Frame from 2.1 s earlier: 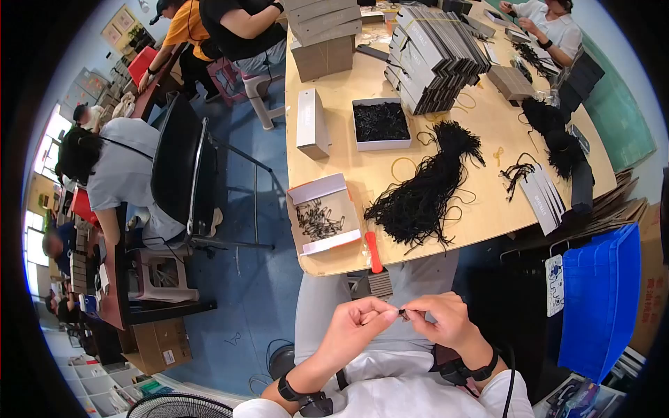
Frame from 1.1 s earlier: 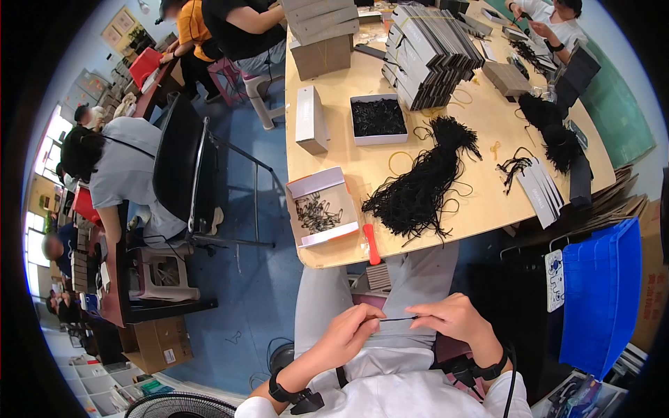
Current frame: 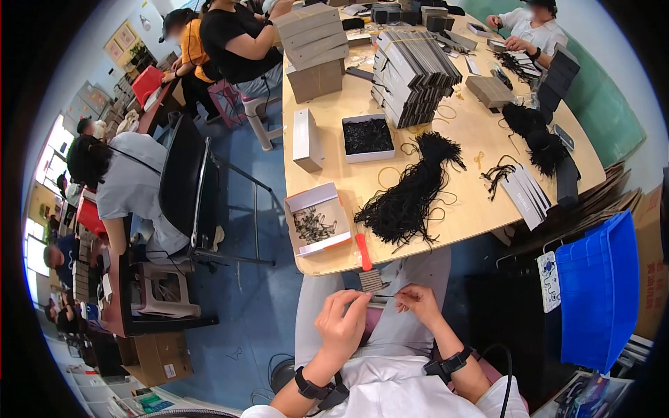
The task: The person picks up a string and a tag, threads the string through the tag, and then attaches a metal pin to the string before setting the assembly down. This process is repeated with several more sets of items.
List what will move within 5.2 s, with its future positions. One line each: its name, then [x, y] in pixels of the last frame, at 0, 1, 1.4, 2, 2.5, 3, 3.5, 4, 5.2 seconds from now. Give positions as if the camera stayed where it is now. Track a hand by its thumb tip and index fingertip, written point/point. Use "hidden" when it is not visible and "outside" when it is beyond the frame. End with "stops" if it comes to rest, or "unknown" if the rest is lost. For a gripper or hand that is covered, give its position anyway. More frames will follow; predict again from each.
black string: [385, 297] [385, 298] [389, 298] [387, 317] [387, 320] [384, 319] [382, 323] hidden [495, 174]
gray paper tag: [378, 304] [384, 310] [384, 309] [390, 311] [395, 323] [397, 322] [390, 320] [420, 292] [521, 197]
left hand: [362, 303]/[369, 293] [367, 304]/[369, 299] [371, 307]/[371, 304] [373, 303]/[369, 302] [378, 320]/[373, 316] [377, 320]/[375, 316] [390, 330]/[390, 311] [364, 247]/[359, 241] [316, 213]/[313, 211]
right hand: [397, 297]/[395, 298] [398, 299]/[396, 300] [397, 303]/[395, 304] [402, 314]/[400, 312] [397, 323]/[397, 317] [392, 323]/[392, 315] [384, 335]/[387, 314] [422, 305]/[422, 296] [407, 254]/[410, 248]

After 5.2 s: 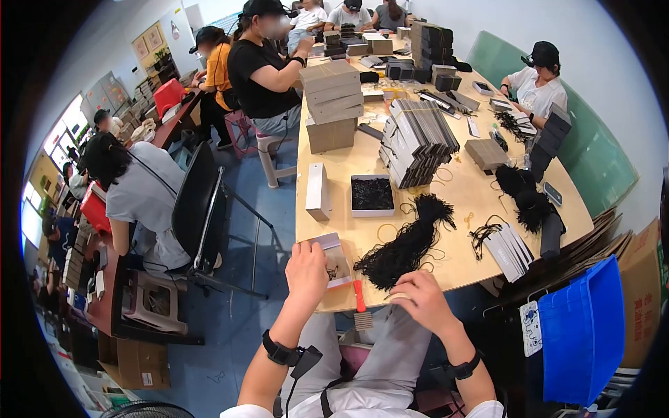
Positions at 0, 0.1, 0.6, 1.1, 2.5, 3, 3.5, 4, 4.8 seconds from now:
black string: [392, 292] [391, 289] [378, 305] [375, 313] [374, 319] [370, 321] [364, 327] [379, 327] [379, 337]
small metal pin: hidden hidden [366, 305] [368, 313] [372, 319] [368, 322] [363, 326] [378, 331] [370, 327]
left hand: [322, 258]/[319, 256] [322, 255]/[319, 254] [365, 308]/[361, 304] [369, 317]/[362, 312] [369, 325]/[371, 320] [368, 327]/[370, 319] [358, 323]/[358, 323] [374, 336]/[373, 338] [363, 327]/[368, 329]
right hand: [397, 300]/[400, 295] [392, 302]/[394, 297] [389, 306]/[392, 295] [381, 309]/[385, 296] [377, 320]/[381, 319] [376, 319]/[379, 321] [372, 324]/[376, 323] [397, 297]/[387, 294] [391, 352]/[399, 347]

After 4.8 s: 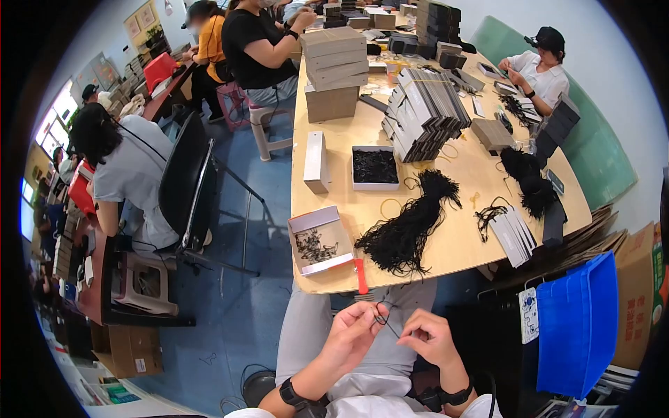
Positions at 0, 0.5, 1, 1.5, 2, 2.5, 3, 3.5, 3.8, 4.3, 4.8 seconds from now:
black string: [386, 323] [383, 319] [375, 322] [371, 326] [370, 328] [375, 330] [379, 332] [384, 324] [385, 319] [377, 324] [370, 327]
small metal pin: [376, 312] [385, 330] [374, 321] [370, 327] [369, 329] [375, 331] [379, 334] [385, 323] [396, 318] [391, 321] [384, 322]
left hand: [369, 313]/[374, 315] [383, 337]/[385, 333] [366, 319]/[368, 315] [365, 324]/[366, 322] [365, 326]/[364, 326] [370, 329]/[372, 329] [377, 330]/[378, 331] [379, 321]/[379, 322] [375, 312]/[373, 309] [381, 324]/[379, 327] [378, 327]/[378, 323]
right hand: [397, 339]/[406, 333] [389, 308]/[380, 311] [378, 329]/[380, 322] [372, 333]/[376, 328] [375, 334]/[376, 328] [381, 331]/[382, 325] [381, 332]/[383, 327] [386, 323]/[390, 320] [397, 315]/[400, 313] [393, 318]/[394, 316] [387, 324]/[389, 322]

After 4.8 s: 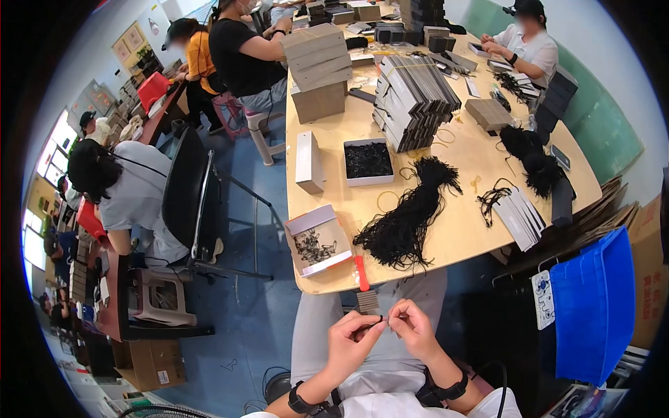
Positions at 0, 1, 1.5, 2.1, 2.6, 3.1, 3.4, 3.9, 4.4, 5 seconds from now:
small metal pin: [387, 319] [383, 334] [379, 320] [380, 321] [382, 323] [381, 322] [382, 322] [384, 325] [382, 319] [389, 319]

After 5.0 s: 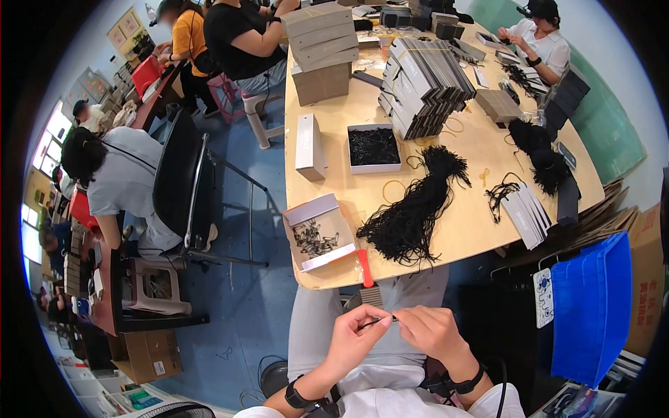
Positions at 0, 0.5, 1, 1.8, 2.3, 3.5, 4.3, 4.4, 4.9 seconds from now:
black string: [378, 322] [381, 328] [383, 329] [394, 331] [393, 329] [386, 331] [391, 333] stops
small metal pin: [395, 319] [394, 325] [398, 326] [399, 332] [399, 330] [401, 326] [403, 331] stops
left hand: [387, 321]/[388, 316] [388, 327]/[389, 322] [391, 330]/[392, 324] [387, 333]/[391, 334] [388, 331]/[391, 331] [393, 331]/[394, 328] [394, 335]/[396, 333] stops
right hand: [403, 320]/[400, 311] [406, 325]/[402, 319] [407, 325]/[404, 321] [403, 330]/[402, 330] [406, 326]/[399, 322] [409, 326]/[409, 323] [409, 334]/[412, 331] stops

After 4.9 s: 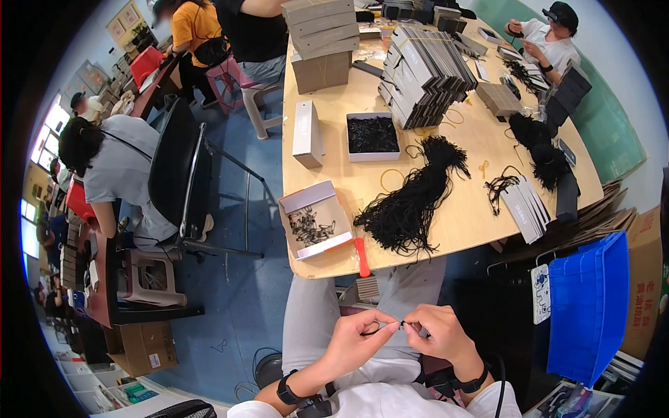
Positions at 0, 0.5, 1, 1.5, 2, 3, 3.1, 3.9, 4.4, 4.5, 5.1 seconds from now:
black string: [389, 326] [397, 324] [401, 329] [397, 335] [386, 323] [399, 336] [401, 330] [381, 299] [379, 307] [382, 309] [394, 318]
gray paper tag: hidden hidden hidden hidden hidden hidden hidden [377, 316] [382, 317] [383, 318] [442, 349]
left hand: [394, 328]/[395, 324] [394, 325]/[395, 324] [389, 328]/[388, 318] [370, 334]/[376, 325] [345, 319]/[344, 308] [368, 341]/[369, 324] [369, 337]/[369, 323] [360, 309]/[370, 302] [370, 311]/[366, 310] [368, 311]/[364, 310] [384, 338]/[381, 335]
right hand: [408, 328]/[408, 323] [412, 328]/[409, 317] [409, 329]/[414, 325] [419, 341]/[417, 327] [423, 325]/[425, 321] [433, 333]/[435, 329] [431, 333]/[433, 328] [390, 301]/[392, 300] [388, 312]/[389, 310] [388, 312]/[388, 310] [406, 329]/[404, 321]

